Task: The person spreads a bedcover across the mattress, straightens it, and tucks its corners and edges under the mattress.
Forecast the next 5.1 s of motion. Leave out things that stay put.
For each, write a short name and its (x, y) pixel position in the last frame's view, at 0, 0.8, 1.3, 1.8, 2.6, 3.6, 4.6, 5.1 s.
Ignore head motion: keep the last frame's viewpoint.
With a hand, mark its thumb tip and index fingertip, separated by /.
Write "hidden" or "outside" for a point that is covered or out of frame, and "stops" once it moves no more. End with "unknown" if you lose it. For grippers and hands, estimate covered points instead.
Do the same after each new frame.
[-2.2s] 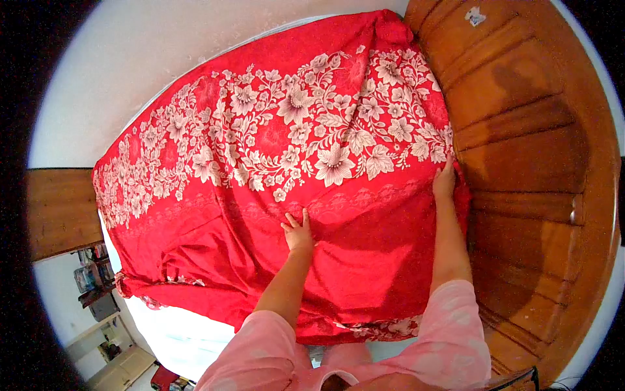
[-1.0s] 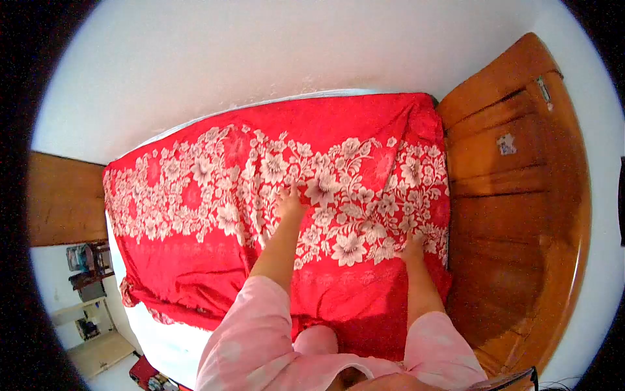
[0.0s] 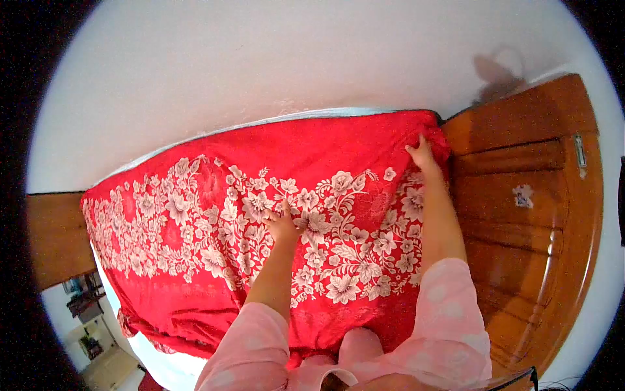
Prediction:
red floral bedcover: (298, 327) (304, 323) (308, 328) (292, 332) (298, 337) (298, 337) (276, 344) outside
left hand: (302, 229)/(285, 201) (301, 225)/(283, 199) (300, 228)/(285, 201) (303, 230)/(284, 200) (315, 294)/(308, 283) (330, 322)/(321, 315) (316, 388)/(314, 382) outside
right hand: (406, 145)/(422, 134) (317, 121)/(319, 115) (399, 230)/(412, 202) (398, 265)/(414, 236) (406, 294)/(424, 278) (412, 324)/(426, 318) (389, 362)/(403, 352) outside

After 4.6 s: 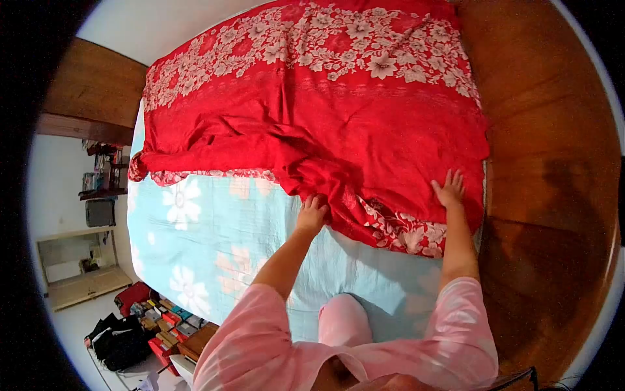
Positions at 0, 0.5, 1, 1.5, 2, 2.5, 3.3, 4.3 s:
red floral bedcover: (298, 132) (262, 137) (178, 206) (167, 277) (231, 308) (268, 355) (286, 316) (299, 236)
left hand: (326, 218)/(327, 200) (313, 271)/(308, 262) (242, 335)/(241, 325) outside (292, 362)/(296, 357) outside outside (323, 369)/(328, 364)
right hand: (434, 179)/(452, 168) (324, 262)/(330, 246) (340, 359)/(339, 351) outside outside outside outside (405, 375)/(409, 371)

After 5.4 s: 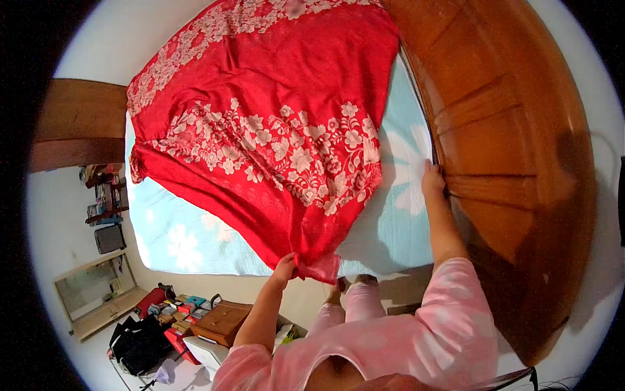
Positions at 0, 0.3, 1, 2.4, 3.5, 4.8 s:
red floral bedcover: (244, 78) (245, 88) (200, 129) (182, 167) (240, 120) (255, 70)
left hand: (300, 260)/(305, 257) (304, 261)/(309, 259) (308, 287)/(313, 282) (296, 313)/(294, 305) (313, 287)/(309, 282) (312, 164)/(304, 138)
right hand: (428, 173)/(429, 160) (427, 243)/(430, 228) (357, 254)/(363, 246) (350, 279)/(351, 271) (424, 276)/(425, 271) (394, 86)/(401, 82)

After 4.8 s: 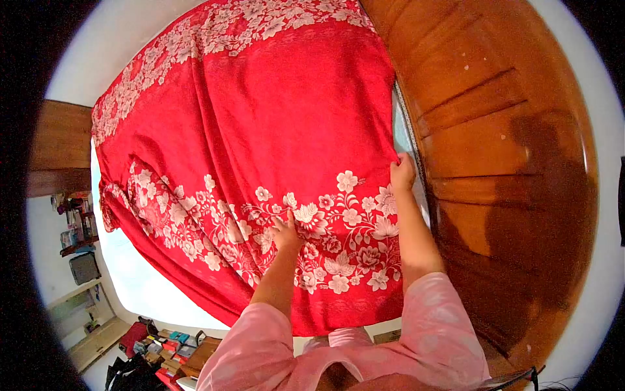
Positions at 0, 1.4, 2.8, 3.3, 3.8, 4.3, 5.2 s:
red floral bedcover: (229, 132) (227, 133) (242, 165) (243, 176) (246, 188) (209, 188) (189, 128)
left hand: (300, 238)/(289, 211) (290, 233)/(288, 212) (357, 318)/(358, 315) (333, 321)/(334, 314) (344, 328)/(344, 325) (328, 336)/(330, 323) (219, 347)/(209, 339)
right hand: (390, 160)/(398, 154) (401, 133)/(402, 119) (413, 261)/(420, 257) (405, 305)/(413, 301) (419, 310)/(423, 300) (410, 311)/(417, 298) (268, 324)/(263, 311)

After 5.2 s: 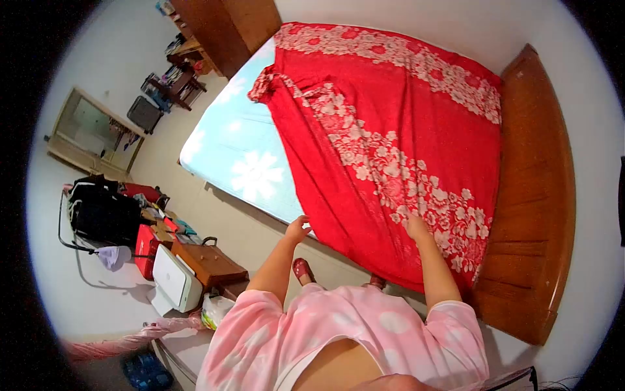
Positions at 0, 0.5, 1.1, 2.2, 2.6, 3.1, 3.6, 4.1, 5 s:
red floral bedcover: (381, 103) (381, 103) (329, 75) (325, 72) (319, 70) (312, 72) (309, 74) (318, 76) (287, 72)
left hand: (310, 229)/(306, 218) (251, 200)/(251, 190) (249, 190)/(251, 184) (275, 151)/(278, 150) (251, 131)/(251, 132) (235, 148)/(240, 145) (230, 151)/(233, 146) (231, 151)/(231, 152) (217, 152)/(222, 147)
right hand: (404, 222)/(406, 213) (311, 205)/(315, 197) (287, 185)/(297, 174) (281, 164)/(283, 164) (290, 175)/(293, 175) (286, 182)/(288, 183) (276, 179)/(284, 182) (286, 207)/(289, 204) (248, 164)/(254, 161)

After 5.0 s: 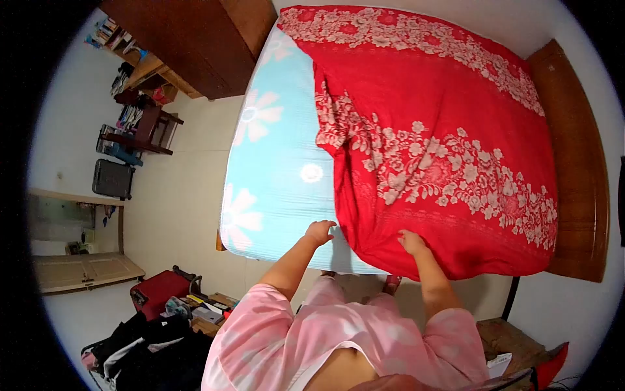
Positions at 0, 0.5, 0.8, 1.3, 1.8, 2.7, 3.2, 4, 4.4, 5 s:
red floral bedcover: (410, 93) (396, 89) (392, 89) (380, 81) (387, 81) (380, 77) (346, 85) (311, 102) (256, 100) (250, 112)
left hand: (331, 237)/(334, 226) (305, 217)/(307, 207) (298, 217)/(299, 209) (322, 167)/(325, 170) (321, 193)/(322, 183) (282, 179)/(282, 176) (230, 184)/(236, 188) (202, 223)/(203, 224) (185, 200)/(187, 194) (185, 187)/(191, 185)
right hand: (400, 240)/(401, 231) (333, 188)/(333, 179) (335, 181)/(332, 175) (335, 199)/(333, 196) (329, 183)/(334, 177) (327, 185)/(331, 177) (264, 201)/(266, 196) (216, 233)/(216, 226) (180, 233)/(185, 230) (185, 269)/(189, 264)

